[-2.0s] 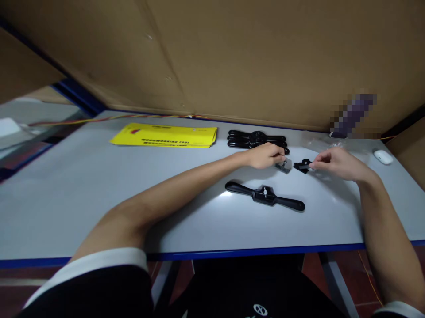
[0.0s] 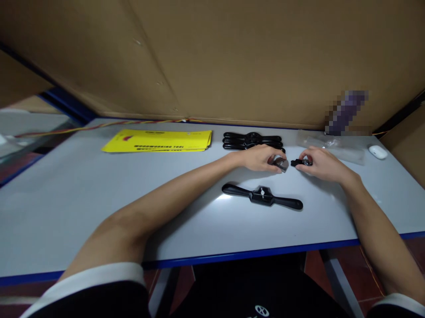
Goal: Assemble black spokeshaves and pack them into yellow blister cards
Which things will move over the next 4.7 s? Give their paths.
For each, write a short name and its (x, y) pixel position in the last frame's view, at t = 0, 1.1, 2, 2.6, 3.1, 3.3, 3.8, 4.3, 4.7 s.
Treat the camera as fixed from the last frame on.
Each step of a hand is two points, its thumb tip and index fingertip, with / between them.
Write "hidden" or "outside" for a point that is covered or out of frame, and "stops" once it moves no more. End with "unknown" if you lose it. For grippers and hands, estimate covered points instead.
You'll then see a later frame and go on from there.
steel spokeshave blade: (278, 161) (249, 180) stops
left hand: (281, 172)/(285, 163) (257, 182)/(262, 175) (256, 194)/(258, 184) stops
right hand: (297, 166)/(300, 163) (295, 162)/(298, 160) (294, 160)/(295, 154) (297, 162)/(299, 158) stops

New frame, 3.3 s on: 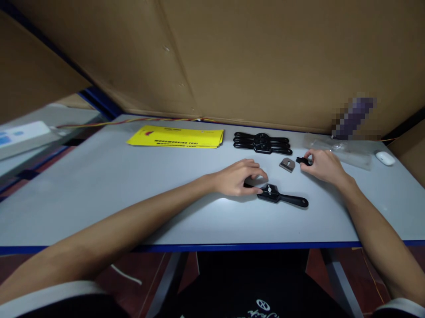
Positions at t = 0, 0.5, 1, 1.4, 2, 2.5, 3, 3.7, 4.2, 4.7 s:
black spokeshave body: (270, 193) (269, 192) (270, 193) (270, 193) (269, 183) stops
black blade cap: (303, 160) (304, 161) (304, 160) (304, 160) (279, 183) (276, 184) (271, 184) (273, 185) (274, 186) (277, 184)
right hand: (302, 164)/(304, 160) (304, 165)/(306, 162) (303, 165)/(306, 161) (303, 165)/(306, 160) (274, 186)/(273, 182) (272, 185)/(272, 185) (274, 183)/(273, 184) (284, 182)/(267, 185) (280, 182)/(270, 187) (272, 185)/(277, 185)

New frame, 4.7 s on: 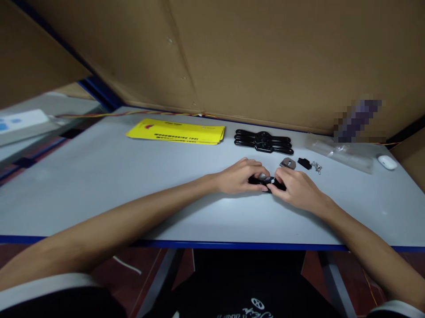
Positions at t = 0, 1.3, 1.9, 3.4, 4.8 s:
left hand: (268, 189)/(265, 182) (269, 189)/(266, 181) (271, 190)/(265, 182) (266, 178)/(262, 180) (267, 191)/(266, 181)
right hand: (271, 185)/(277, 185) (284, 182)/(268, 186) (271, 184)/(275, 183) (276, 177)/(269, 177) (276, 181)/(267, 186)

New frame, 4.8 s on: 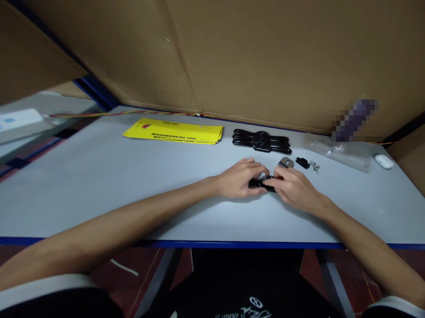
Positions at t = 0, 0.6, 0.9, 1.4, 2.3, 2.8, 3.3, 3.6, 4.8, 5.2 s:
black spokeshave body: (267, 185) (266, 184) (266, 184) (265, 184) (269, 184) (270, 184) (270, 184) (271, 182) (255, 170) (245, 158)
steel spokeshave blade: (264, 177) (264, 176) (267, 176) (265, 176) (269, 177) (270, 176) (270, 177) (270, 175) (287, 162) (286, 162)
black blade cap: (268, 183) (266, 182) (266, 182) (265, 183) (269, 181) (270, 181) (270, 180) (270, 178) (290, 160) (289, 161)
small silver screw: hidden hidden hidden hidden (291, 161) (292, 175) hidden hidden hidden hidden
left hand: (266, 190)/(264, 181) (263, 175)/(263, 180) (265, 174)/(262, 180) (267, 172)/(262, 176) (266, 171)/(261, 176) (270, 185)/(261, 176) (267, 184)/(260, 178) (268, 182)/(260, 176) (252, 174)/(251, 168) (242, 163)/(237, 155)
right hand: (274, 181)/(266, 186) (272, 180)/(271, 181) (274, 183)/(265, 187) (271, 181)/(268, 180) (295, 161)/(289, 164) (297, 170)/(296, 171) (319, 173)/(315, 175) (304, 173)/(300, 168) (292, 159)/(288, 153) (291, 161)/(287, 153)

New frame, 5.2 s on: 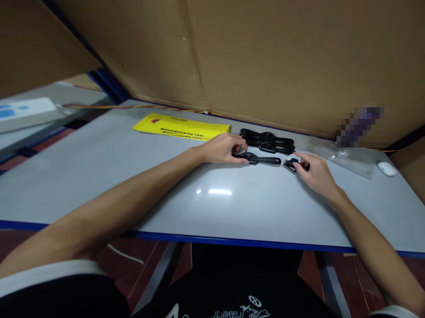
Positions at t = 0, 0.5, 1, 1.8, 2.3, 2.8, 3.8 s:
black spokeshave body: (250, 158) (256, 152) (269, 152) stops
black blade cap: (293, 163) (290, 163) (292, 167) (294, 167) (314, 157) (306, 162) hidden
left hand: (247, 162)/(242, 154) (253, 157)/(251, 148) (269, 158)/(268, 148) (271, 148)/(275, 141) (281, 169)/(294, 165) (281, 171)/(292, 169) (283, 155)/(284, 155)
right hand: (295, 163)/(291, 156) (295, 164)/(288, 162) (288, 169)/(284, 165) (290, 169)/(288, 167) (308, 161)/(310, 157) (305, 165)/(305, 161) (291, 171)/(288, 165)

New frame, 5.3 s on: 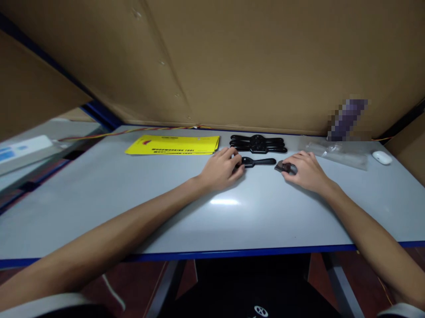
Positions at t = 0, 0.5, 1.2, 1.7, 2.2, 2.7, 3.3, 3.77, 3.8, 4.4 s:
black spokeshave body: (246, 163) (242, 170) (255, 180) (258, 180) (260, 182) (265, 183) (266, 182) (262, 182) (262, 182) (266, 183)
steel spokeshave blade: (282, 166) (285, 159) (287, 157) (266, 175) (261, 178) (265, 178) (265, 177) (258, 175) (258, 175) (263, 176)
small stack of steel blades: (281, 168) (283, 160) stops
black blade cap: hidden hidden hidden hidden hidden (301, 163) (298, 160) (262, 181) (262, 181) (266, 180)
left hand: (244, 166)/(242, 166) (248, 170)/(243, 173) (251, 179)/(251, 178) (252, 183)/(250, 178) (259, 188)/(257, 179) (258, 187)/(264, 172) (259, 186)/(264, 173) (260, 187)/(265, 172) (260, 187)/(265, 172) (262, 181)/(265, 172)
right hand: (284, 172)/(282, 168) (286, 163)/(285, 161) (288, 160)/(286, 155) (268, 183)/(267, 185) (268, 181)/(260, 184) (307, 159)/(305, 149) (297, 163)/(293, 159) (266, 181)/(262, 185) (267, 181)/(263, 185) (311, 160)/(315, 160)

